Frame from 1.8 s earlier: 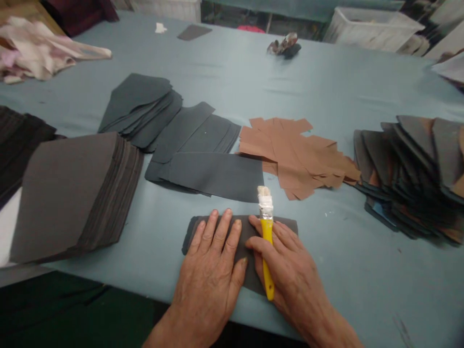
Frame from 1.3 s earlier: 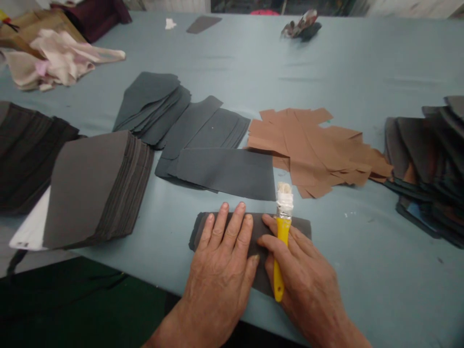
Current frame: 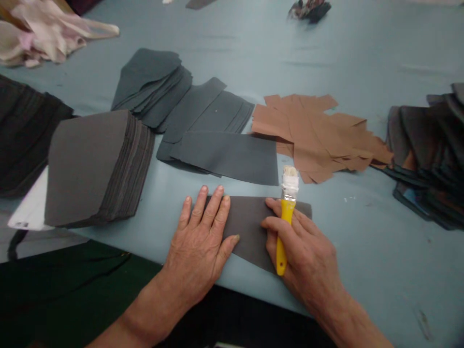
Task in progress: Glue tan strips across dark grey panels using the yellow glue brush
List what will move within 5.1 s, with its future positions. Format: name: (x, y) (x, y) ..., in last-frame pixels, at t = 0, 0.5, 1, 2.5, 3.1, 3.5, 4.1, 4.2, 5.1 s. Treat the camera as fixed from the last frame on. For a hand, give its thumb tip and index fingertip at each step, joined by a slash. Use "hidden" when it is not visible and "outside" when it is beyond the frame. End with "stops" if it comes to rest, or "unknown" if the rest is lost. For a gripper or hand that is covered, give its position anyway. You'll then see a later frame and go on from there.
yellow glue brush: (286, 218) (284, 219) (295, 228) (299, 247) (254, 222) (243, 220) (247, 224) (248, 220) (243, 231)
dark grey panel: (250, 228) (254, 227) (255, 228) (257, 240) (247, 226) stops
left hand: (236, 235)/(228, 199) (241, 240)/(247, 207) (242, 245)/(246, 208) (235, 279)/(241, 255) (255, 278)/(255, 243) (255, 277)/(254, 244) (257, 279)/(257, 246) (258, 278)/(257, 247) (256, 274)/(255, 243)
right hand: (271, 230)/(264, 228) (245, 253)/(262, 230) (261, 257)/(272, 238) (292, 223)/(267, 236) (246, 204)/(243, 224) (230, 202)/(230, 224) (224, 204)/(231, 222) (224, 202)/(230, 220) (224, 230)/(225, 238)

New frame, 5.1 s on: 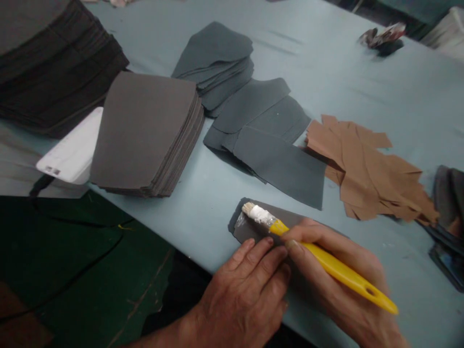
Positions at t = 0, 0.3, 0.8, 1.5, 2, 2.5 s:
yellow glue brush: (313, 252) (317, 261) (306, 270) outside outside outside
left hand: (290, 294)/(294, 261) (291, 295)/(294, 263) (289, 294)/(295, 264) (275, 280)/(288, 264) stops
right hand: (285, 243)/(282, 252) (283, 247)/(284, 259) (278, 254)/(279, 269) outside outside/(410, 310) (450, 308)/(402, 311)

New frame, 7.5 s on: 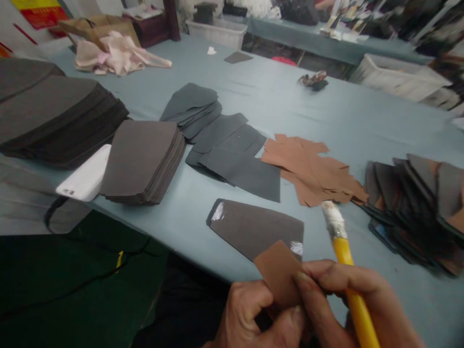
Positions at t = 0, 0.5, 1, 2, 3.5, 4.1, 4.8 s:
yellow glue brush: hidden (312, 260) (269, 217) (252, 211) (250, 209) (248, 207) (247, 206)
tan strip: (289, 288) (271, 270) (246, 233) (243, 225) (245, 221) (244, 221) (251, 221)
left hand: (302, 313)/(295, 324) (280, 292)/(277, 312) (215, 256)/(228, 251) (210, 242)/(219, 238) (215, 227)/(222, 222) (215, 228)/(222, 222) (213, 220)/(223, 216)

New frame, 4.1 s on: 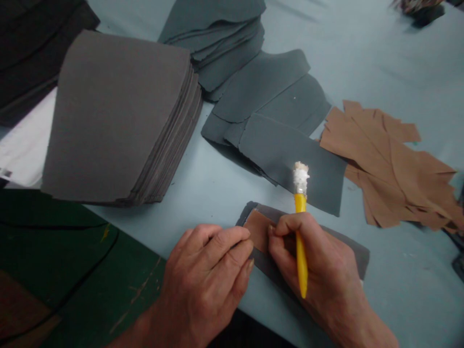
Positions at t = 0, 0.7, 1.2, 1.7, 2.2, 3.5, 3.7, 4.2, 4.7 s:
yellow glue brush: (301, 228) (299, 226) (286, 218) (379, 259) (390, 258) (424, 274) (323, 244) (451, 325) (389, 249)
tan strip: (297, 256) (310, 259) (306, 253) (318, 264) (315, 258) (321, 266) (314, 256) stops
left hand: (244, 254)/(255, 247) (243, 243)/(258, 236) (252, 241)/(264, 231) (256, 239)/(264, 231) (249, 234)/(258, 230) (253, 239)/(262, 231) (253, 239)/(261, 230) (252, 238)/(262, 229) (256, 245)/(260, 230)
right hand: (280, 234)/(282, 246) (277, 232)/(280, 242) (268, 229)/(268, 231) (351, 263)/(358, 270) (361, 260)/(370, 270) (369, 273)/(362, 278) (318, 260)/(298, 256) (387, 304)/(391, 311) (356, 248)/(362, 243)

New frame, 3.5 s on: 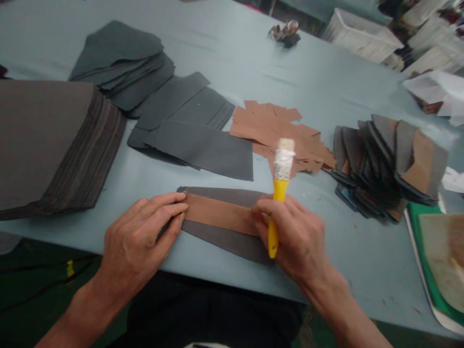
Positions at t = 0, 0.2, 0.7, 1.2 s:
yellow glue brush: (279, 197) (232, 203) (316, 227) (284, 194)
right hand: (257, 210)/(252, 215) (226, 214)/(220, 219) (289, 232)/(288, 234) (267, 202)/(267, 196)

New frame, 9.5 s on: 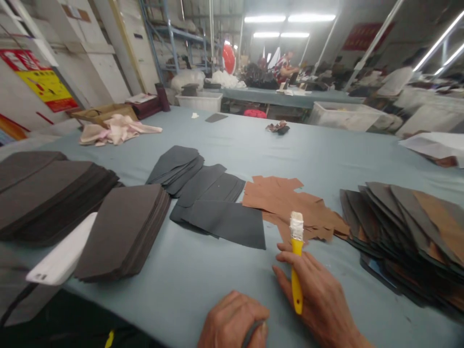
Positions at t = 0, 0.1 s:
yellow glue brush: (297, 261) (288, 254)

